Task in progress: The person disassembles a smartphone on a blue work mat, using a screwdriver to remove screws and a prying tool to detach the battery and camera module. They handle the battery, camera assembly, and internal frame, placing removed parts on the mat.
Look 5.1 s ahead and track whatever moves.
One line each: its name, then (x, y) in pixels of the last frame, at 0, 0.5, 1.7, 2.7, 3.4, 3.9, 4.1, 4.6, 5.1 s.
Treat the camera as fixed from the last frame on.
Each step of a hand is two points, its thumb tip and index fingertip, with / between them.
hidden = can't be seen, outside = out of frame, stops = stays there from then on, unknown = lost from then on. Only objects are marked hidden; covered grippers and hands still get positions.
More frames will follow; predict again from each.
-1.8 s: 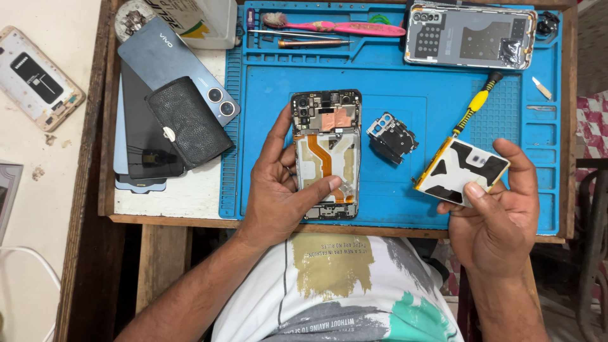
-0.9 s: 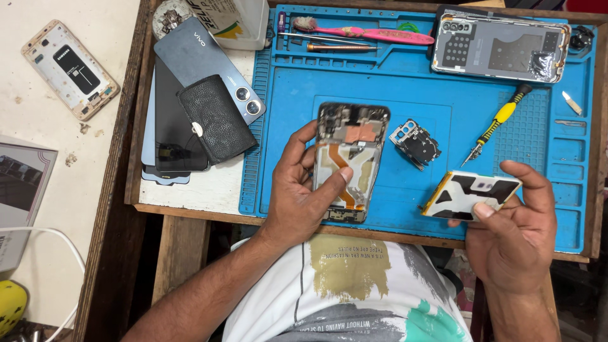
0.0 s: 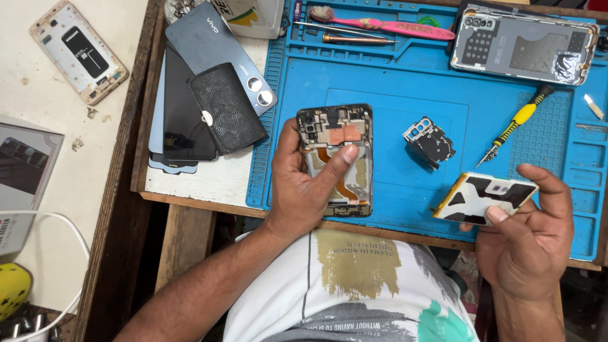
opened smartphone with orange flex cable: (337, 161) (333, 158) (346, 141) (352, 149) (340, 144) (333, 121) (328, 128) (351, 166) (343, 152)
white phone battery with yellow edges: (485, 200) (595, 248) (596, 246) (579, 246) (509, 185) (475, 155) (457, 170) (447, 187) (352, 175)
left hand: (351, 152)/(335, 134) (344, 149)/(315, 104) (334, 150)/(303, 86) (347, 153)/(317, 88) (332, 115)/(326, 84) (329, 119)/(321, 91) (322, 130)/(294, 83) (364, 183)/(366, 172) (342, 154)/(358, 156)
right hand: (495, 209)/(518, 178) (601, 215)/(562, 212) (588, 204)/(560, 216) (579, 203)/(551, 210) (510, 140)/(498, 122) (478, 145)/(475, 118) (471, 182)/(478, 147) (460, 208)/(476, 151) (386, 202)/(414, 163)

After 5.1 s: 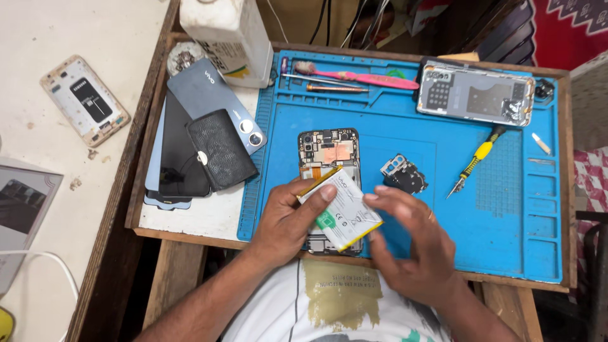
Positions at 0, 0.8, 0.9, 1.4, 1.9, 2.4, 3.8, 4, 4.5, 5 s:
opened smartphone with orange flex cable: (331, 188) (334, 188) (334, 191) (333, 189) (319, 176) (316, 175) (332, 187) (348, 205) (346, 217) (325, 186)
white phone battery with yellow edges: (340, 209) (364, 244) (364, 241) (365, 238) (465, 150) (449, 155) (428, 259) (401, 259) hidden hidden
left hand: (330, 191)/(345, 191) (351, 239)/(353, 195) (352, 236)/(354, 196) (351, 231)/(353, 194) (335, 199)/(331, 159) (345, 209)/(328, 158) (344, 221)/(336, 181) (349, 232)/(354, 202) (347, 236)/(353, 218) (335, 210)/(310, 155)
right hand: (371, 234)/(393, 199) (384, 246)/(389, 245) (379, 241)/(387, 240) (382, 238)/(391, 239) (454, 178)/(466, 172) (442, 181)/(455, 167) (402, 224)/(405, 234) (376, 235)/(380, 224) (376, 236)/(381, 239) (373, 235)/(379, 233)

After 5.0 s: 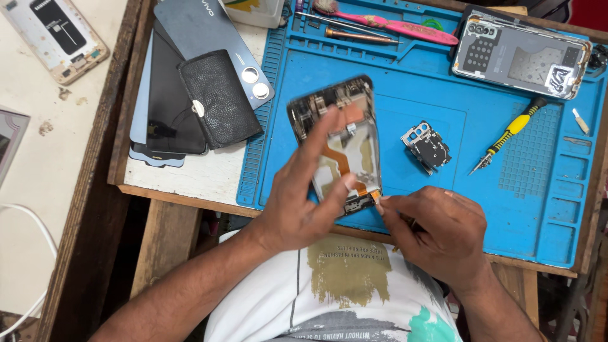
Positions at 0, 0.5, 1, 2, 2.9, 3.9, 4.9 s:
opened smartphone with orange flex cable: (340, 149) (344, 148) (343, 142) (353, 154) (388, 228) (321, 183) (350, 201)
left hand: (347, 176)/(328, 112) (344, 163)/(338, 98) (340, 154)/(303, 78) (333, 162)/(288, 114) (354, 270)/(366, 182) (274, 141)/(352, 155) (340, 166)/(379, 186)
right hand: (382, 206)/(391, 204) (363, 222)/(362, 190) (390, 213)/(400, 185) (419, 188)/(416, 149) (425, 175)/(407, 155) (358, 259)/(379, 235) (358, 271)/(373, 260)

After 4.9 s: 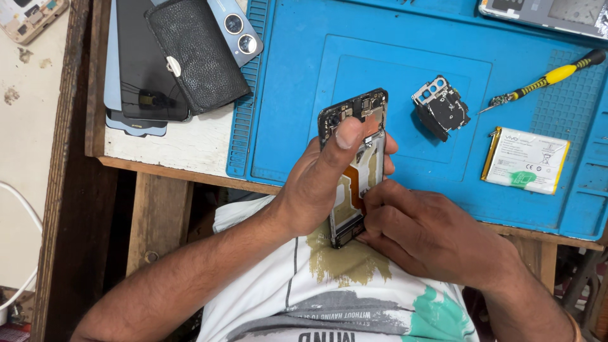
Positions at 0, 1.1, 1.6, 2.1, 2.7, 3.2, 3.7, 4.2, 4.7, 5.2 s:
opened smartphone with orange flex cable: (353, 168) (349, 150) (349, 147) (347, 148) (347, 147) (332, 109) (344, 120) (386, 193) (388, 200) (412, 194)
left hand: (340, 126)/(387, 151) (312, 66)/(386, 132) (324, 59)/(387, 134) (317, 58)/(382, 131) (308, 54)/(381, 118) (251, 28)/(345, 57) (309, 132)/(339, 80) (344, 177)/(395, 183) (371, 195)/(410, 176) (390, 191)/(418, 177)
right hand: (361, 243)/(378, 231) (351, 236)/(364, 202) (343, 232)/(366, 197) (340, 234)/(364, 198) (355, 234)/(356, 198) (380, 190)/(419, 127) (411, 147)/(420, 94) (420, 195)/(444, 162) (408, 199)/(459, 186) (418, 199)/(467, 181)

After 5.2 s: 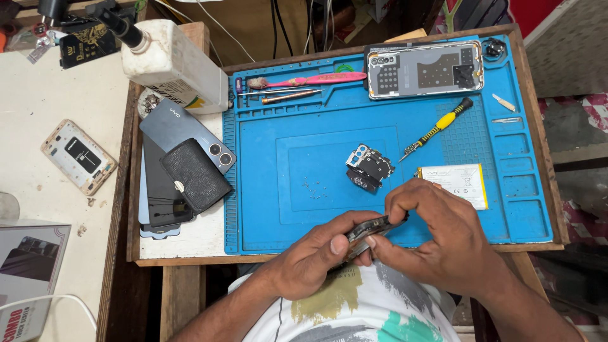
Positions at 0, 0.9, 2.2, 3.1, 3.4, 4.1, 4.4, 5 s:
opened smartphone with orange flex cable: (366, 237) (347, 226) (352, 232) (355, 226) (337, 226) (301, 193) (301, 193) (301, 198)
yellow and black screwdriver: (439, 127) (439, 127) (439, 127) (439, 127) (439, 127) (442, 126) (447, 128) (405, 140)
left hand: (338, 238)/(380, 222) (325, 178)/(379, 204) (334, 188)/(385, 215) (317, 191)/(379, 205) (315, 225)/(350, 201) (294, 196)/(297, 159) (341, 230)/(330, 162) (345, 236)/(331, 176)
right hand: (372, 240)/(397, 217) (365, 191)/(369, 166) (358, 190)/(365, 168) (374, 201)/(379, 170) (379, 205)/(380, 178) (433, 132)/(453, 112) (438, 122)/(455, 117) (412, 156)/(457, 108)

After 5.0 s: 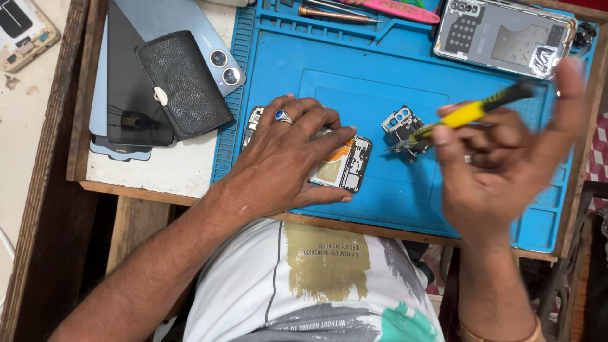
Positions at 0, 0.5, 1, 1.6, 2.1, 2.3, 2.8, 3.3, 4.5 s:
opened smartphone with orange flex cable: (307, 150) (305, 151) (304, 151) (305, 151) (307, 150) (307, 150) (308, 149) (307, 151) (355, 92)
yellow and black screwdriver: (461, 117) (419, 132) (413, 136) (400, 140) (396, 140) (400, 137) (401, 137) (402, 134) (460, 102)
left hand: (346, 204)/(348, 134) (346, 205)/(346, 138) (348, 203)/(346, 139) (348, 204)/(345, 138) (350, 202)/(350, 135) (350, 203)/(348, 136) (350, 200)/(349, 134) (338, 206)/(345, 125) (327, 99)/(362, 47)
right hand: (454, 137)/(545, 97) (404, 145)/(471, 102) (399, 148)/(454, 113) (369, 150)/(427, 116) (383, 152)/(429, 115) (379, 154)/(433, 109) (380, 152)/(434, 105) (373, 150)/(437, 106) (433, 128)/(530, 76)

